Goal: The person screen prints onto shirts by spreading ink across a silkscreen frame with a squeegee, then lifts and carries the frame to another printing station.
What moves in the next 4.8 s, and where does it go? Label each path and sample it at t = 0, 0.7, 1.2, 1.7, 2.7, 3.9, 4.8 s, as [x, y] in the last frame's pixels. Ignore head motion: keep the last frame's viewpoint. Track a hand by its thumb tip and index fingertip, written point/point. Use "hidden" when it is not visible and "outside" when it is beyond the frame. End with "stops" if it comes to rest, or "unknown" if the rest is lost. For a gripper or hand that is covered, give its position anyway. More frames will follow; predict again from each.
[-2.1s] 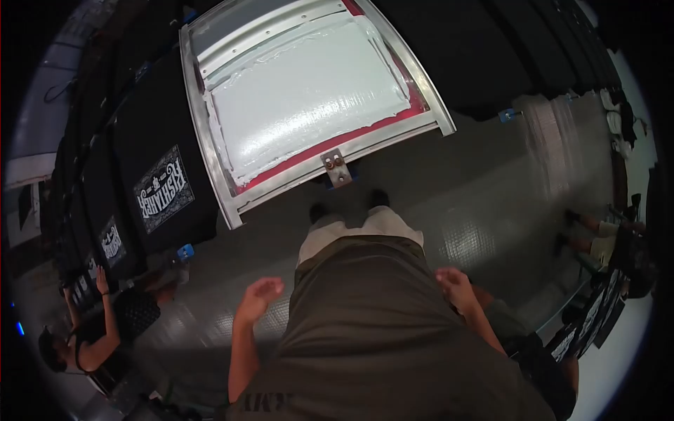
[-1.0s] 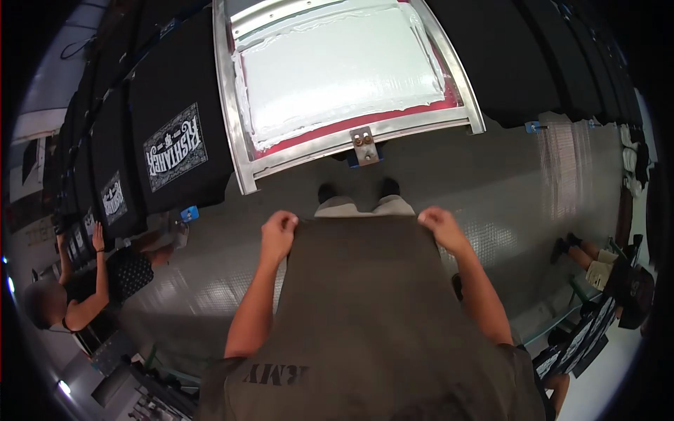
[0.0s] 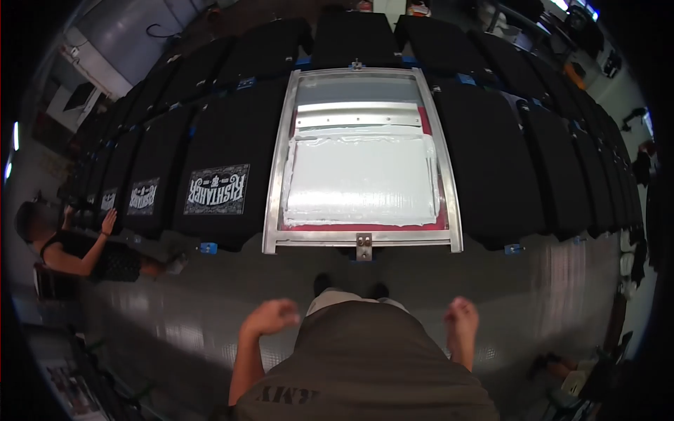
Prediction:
metal squeegee: [358, 117] [358, 117] [360, 123] [363, 126] [362, 228] [364, 226] [367, 160]
left hand: [296, 315]/[295, 306] [321, 126]/[320, 123] [320, 116]/[316, 102] [308, 127]/[305, 109] [284, 215]/[294, 205] [291, 216]/[294, 207] [304, 150]/[303, 146]
right hand: [455, 301]/[455, 298] [362, 258]/[361, 262] [365, 262]/[362, 262] [403, 149]/[406, 119] [441, 222]/[431, 208] [436, 211]/[432, 206] [428, 151]/[427, 143]

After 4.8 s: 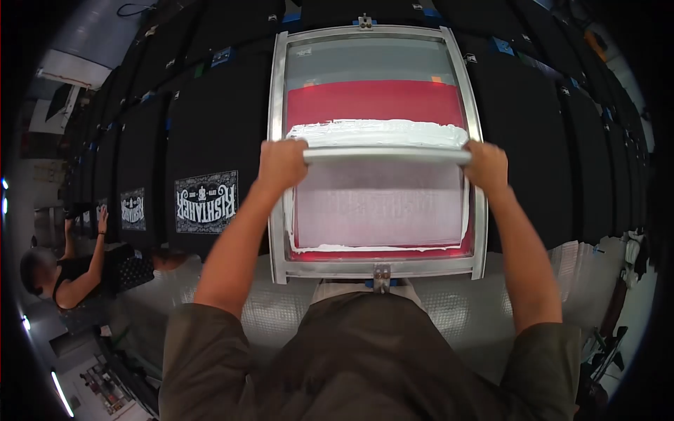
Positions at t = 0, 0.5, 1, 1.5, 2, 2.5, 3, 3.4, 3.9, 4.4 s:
metal squeegee: [384, 158] [380, 248] [379, 136] [387, 124] [400, 268] [388, 152] [390, 253] [388, 252] [385, 149] [383, 256]
left hand: [303, 159]/[301, 154] [298, 256]/[299, 249] [364, 146]/[363, 128] [373, 135]/[372, 118] [364, 276]/[378, 267] [367, 149]/[376, 138] [359, 258]/[374, 246] [341, 259]/[343, 244] [305, 153]/[301, 148] [301, 260]/[302, 256]
right hand: [466, 161]/[466, 150] [464, 243]/[463, 243] [458, 142]/[471, 116] [377, 287]/[374, 290] [376, 286]/[375, 284] [377, 287]/[377, 287] [394, 309]/[400, 297] [459, 253]/[463, 244] [463, 157]/[463, 149] [465, 250]/[461, 249]

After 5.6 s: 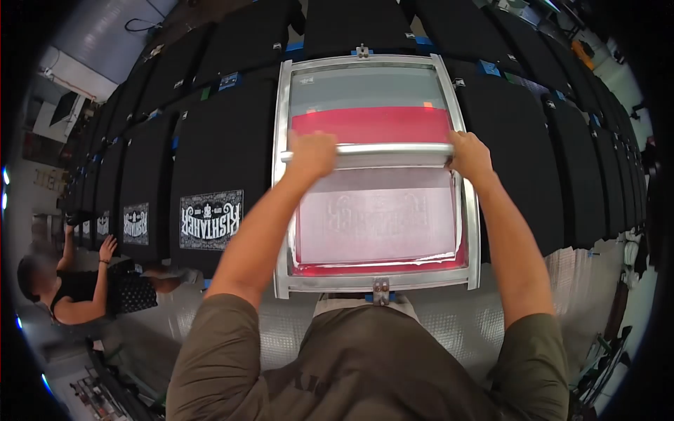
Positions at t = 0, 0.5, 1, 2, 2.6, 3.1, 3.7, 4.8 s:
aluminum silkscreen frame: [375, 168] [379, 171] [382, 166] [388, 168] [417, 166] [527, 180] [511, 168] [517, 169]
metal squeegee: [377, 155] [385, 129] [388, 235] [387, 148] [387, 156] [527, 160] [529, 154] [540, 163]
left hand: [328, 162]/[326, 150] [381, 144]/[383, 127] [375, 232]/[386, 222] [315, 160]/[316, 134] [300, 159]/[297, 145] [489, 155]/[481, 146] [496, 154]/[481, 144] [503, 155]/[505, 141]
right hand: [450, 162]/[450, 141] [379, 304]/[375, 301] [379, 300]/[378, 299] [442, 272]/[441, 267] [505, 240]/[493, 245] [578, 234]/[568, 240] [571, 219]/[564, 223] [537, 278]/[532, 279]

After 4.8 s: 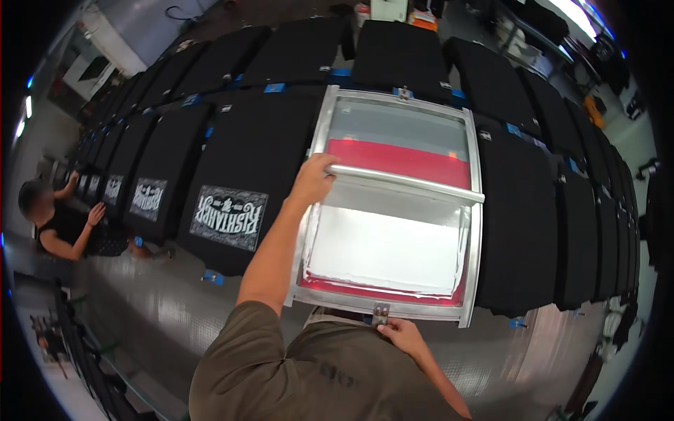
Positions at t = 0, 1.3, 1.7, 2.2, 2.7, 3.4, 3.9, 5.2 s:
metal squeegee: [398, 189] [387, 284] [392, 261] [404, 214] [389, 289] [408, 181] [409, 212] [393, 292]
left hand: [333, 176]/[338, 161] [314, 275]/[319, 270] [319, 248]/[315, 244] [341, 204]/[337, 198] [314, 282]/[319, 275] [399, 188]/[398, 172] [396, 214]/[401, 203] [373, 292]/[383, 286]
right hand: [380, 326]/[383, 327] [458, 292]/[456, 290] [467, 275]/[465, 267] [469, 225]/[468, 218] [458, 296]/[456, 293] [429, 293]/[429, 298] [375, 323]/[374, 323] [397, 339]/[399, 328]

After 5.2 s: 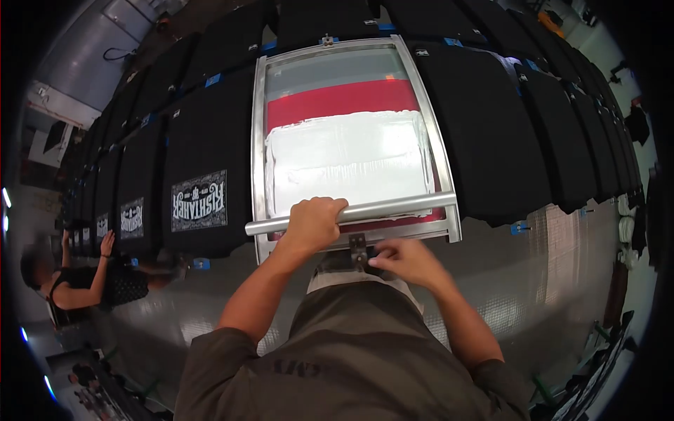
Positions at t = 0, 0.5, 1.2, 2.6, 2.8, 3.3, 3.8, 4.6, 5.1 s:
aluminum silkscreen frame: [350, 139] [350, 139] [350, 139] [350, 139] [350, 139] [350, 135] [352, 136] [349, 142] [418, 127]
metal squeegee: [353, 213] [349, 227] [352, 223] [342, 116] [338, 99] [350, 170] [353, 174] [340, 136] [428, 117]
left hand: [332, 218]/[340, 210] [275, 238]/[274, 231] [274, 241]/[277, 234] [328, 121]/[325, 112] [322, 112]/[319, 100] [329, 173]/[333, 162] [330, 187]/[330, 173] [258, 147]/[255, 138] [350, 108]/[343, 100]
right hand: [373, 262]/[376, 252] [432, 218]/[429, 216] [432, 211]/[427, 206] [403, 128]/[415, 108] [372, 260]/[380, 264] [357, 256]/[356, 258] [359, 261]/[359, 259] [457, 184]/[447, 194] [529, 192]/[519, 198]

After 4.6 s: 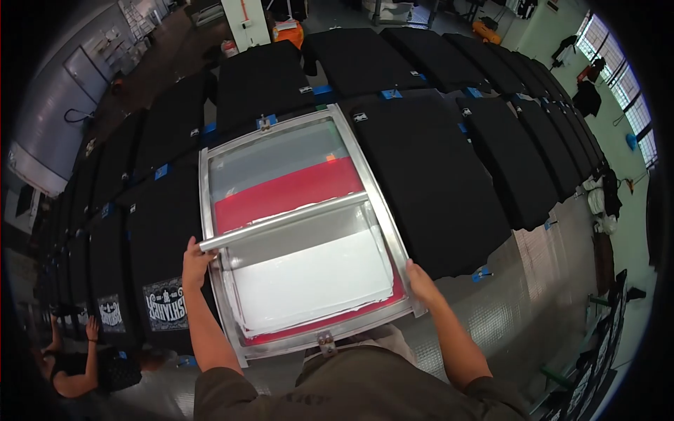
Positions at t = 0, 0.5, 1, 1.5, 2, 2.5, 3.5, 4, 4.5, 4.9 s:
aluminum silkscreen frame: [300, 226] [381, 201] [442, 183] [432, 183] [466, 176] [473, 176] [478, 178] stops
metal squeegee: [290, 229] [398, 198] [474, 168] [478, 170] [494, 179] [504, 160] [504, 153] stops
left hand: [215, 252]/[210, 242] [292, 215]/[283, 206] [394, 182]/[384, 176] [392, 187]/[384, 172] [451, 187]/[455, 179] [452, 164]/[457, 154] [433, 51]/[420, 49] unknown
right hand: [410, 259]/[402, 266] [485, 244]/[476, 250] [522, 207]/[515, 218] [522, 221]/[521, 219] [486, 279]/[481, 281] [487, 278]/[483, 279] [502, 270]/[496, 275] [506, 274]/[504, 277] [521, 261]/[514, 268] [552, 207]/[537, 234]

